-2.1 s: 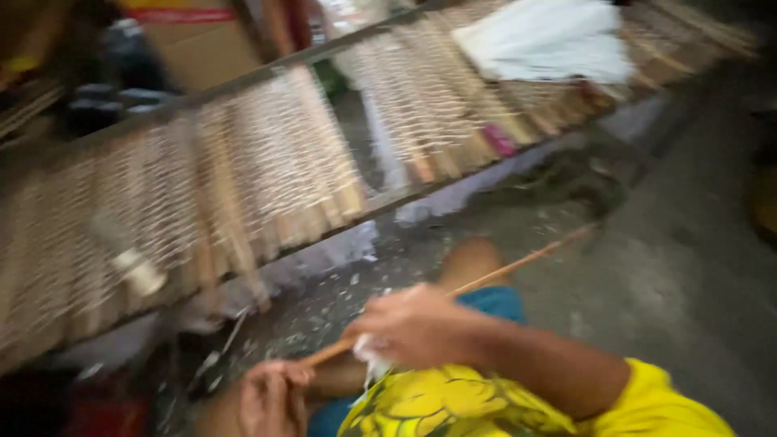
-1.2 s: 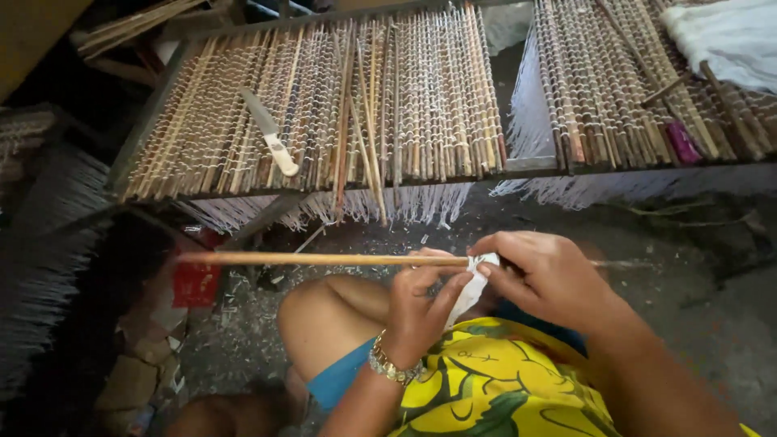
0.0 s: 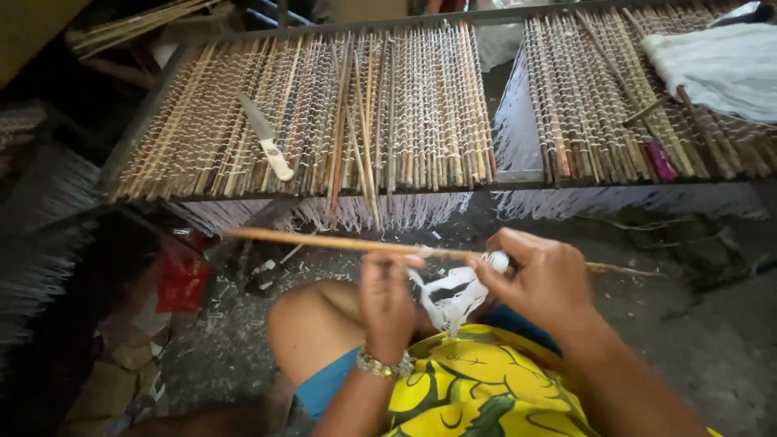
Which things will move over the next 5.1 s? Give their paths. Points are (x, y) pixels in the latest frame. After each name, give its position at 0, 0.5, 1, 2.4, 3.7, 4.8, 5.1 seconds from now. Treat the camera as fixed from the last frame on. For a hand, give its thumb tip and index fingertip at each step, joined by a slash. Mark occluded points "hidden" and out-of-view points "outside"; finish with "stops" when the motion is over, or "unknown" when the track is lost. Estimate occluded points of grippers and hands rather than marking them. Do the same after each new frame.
left hand: (409, 259)/(415, 261) (443, 266)/(445, 264) (445, 264)/(454, 267) (417, 265)/(426, 263) (462, 288)/(467, 279) (457, 285)/(449, 277) (441, 279)/(439, 285)
right hand: (477, 263)/(492, 258) (474, 258)/(493, 255) (483, 252)/(496, 254) (485, 270)/(481, 259) (480, 276)/(479, 259) (478, 263)/(467, 255) (471, 268)/(470, 252)

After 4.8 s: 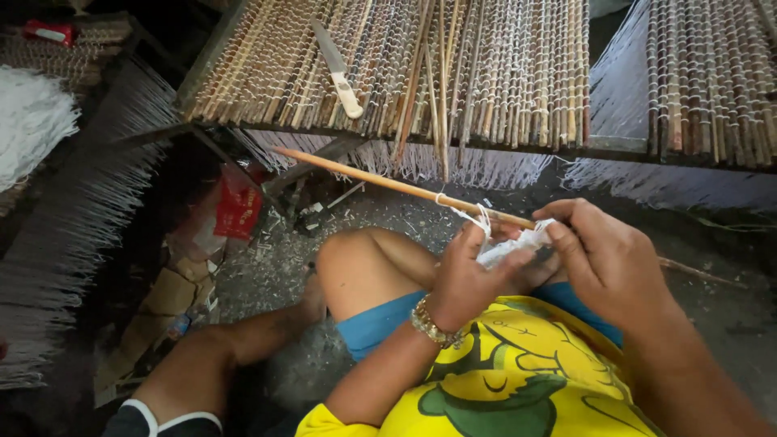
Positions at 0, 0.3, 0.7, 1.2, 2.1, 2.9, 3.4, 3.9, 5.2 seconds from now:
long wooden rod: (498, 216) (496, 217) (495, 223) (525, 218) (514, 209) (538, 180) hidden hidden (483, 182)
bundle of white strings: (516, 246) (526, 245) (527, 249) (521, 246) (515, 251) (548, 226) hidden hidden (514, 233)
left hand: (523, 249)/(514, 240) (508, 239)/(503, 246) (526, 249)/(524, 264) (474, 229)/(467, 223) (451, 200)/(458, 221) (379, 179)/(390, 188) (374, 182)/(394, 207) (512, 166)/(512, 171) (480, 195)/(483, 203)
right hand: (554, 230)/(541, 220) (543, 233)/(543, 216) (525, 239)/(541, 230) (554, 224)/(557, 222) (538, 222)/(540, 214) (582, 193)/(591, 184) unknown

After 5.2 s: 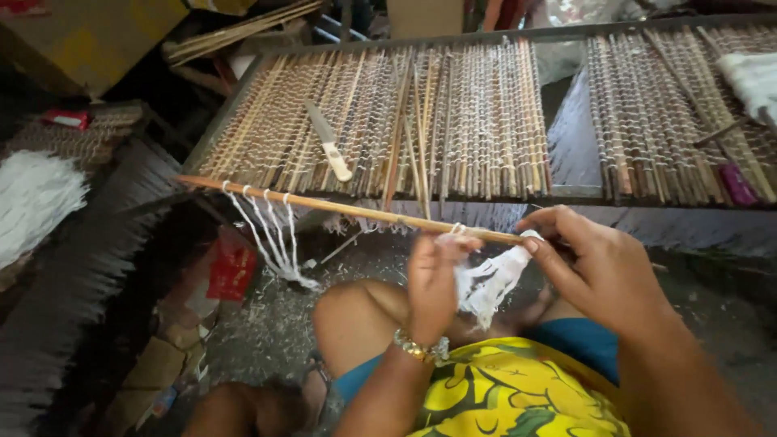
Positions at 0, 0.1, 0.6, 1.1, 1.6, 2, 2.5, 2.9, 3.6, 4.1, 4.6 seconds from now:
long wooden rod: (467, 232) (457, 230) (460, 235) (457, 236) (472, 228) (479, 233) (481, 232) (496, 225) (500, 218) (503, 212) (476, 221)
bundle of white strings: (500, 277) (501, 277) (509, 284) (506, 284) (508, 281) (512, 280) (513, 280) (518, 275) (517, 263) (516, 253) (510, 269)
left hand: (466, 244)/(470, 251) (469, 245)/(473, 239) (474, 250)/(485, 257) (502, 262)/(499, 263) (463, 253)/(467, 245) (457, 246)/(449, 241) (430, 232)/(438, 258) (336, 221)/(345, 226) (370, 259)/(389, 272) (499, 217)/(513, 209) (492, 240)/(500, 238)
right hand: (529, 245)/(523, 232) (527, 246)/(522, 232) (536, 249)/(516, 239) (507, 253)/(522, 247) (520, 246)/(538, 241) (522, 248)/(538, 243) (517, 245)/(531, 242) (541, 230)/(554, 236) unknown

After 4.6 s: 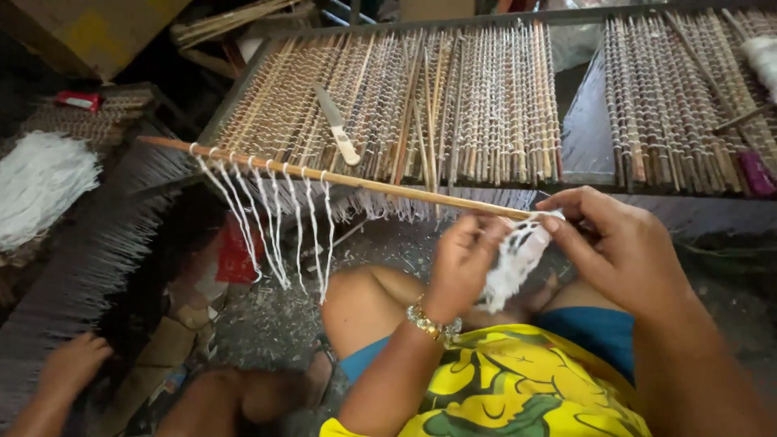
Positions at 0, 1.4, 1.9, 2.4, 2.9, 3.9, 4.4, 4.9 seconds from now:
long wooden rod: (486, 208) (480, 210) (473, 212) (460, 216) (477, 221) (495, 210) (507, 194) (552, 129)
bundle of white strings: (518, 257) (518, 271) (514, 261) (524, 254) (514, 267) (512, 262) (549, 238) (590, 215)
left hand: (501, 227)/(509, 226) (476, 224)/(490, 231) (506, 235)/(511, 236) (529, 254)/(528, 244) (462, 232)/(465, 226) (373, 206)/(383, 216) (365, 197)/(371, 209) (402, 267)/(409, 273)
right hand: (550, 224)/(542, 213) (552, 219)/(544, 221) (541, 231)/(537, 223) (524, 244)/(539, 227) (540, 234)/(548, 224) (547, 227)/(557, 219) (569, 202)/(579, 195) (619, 147)/(640, 136)

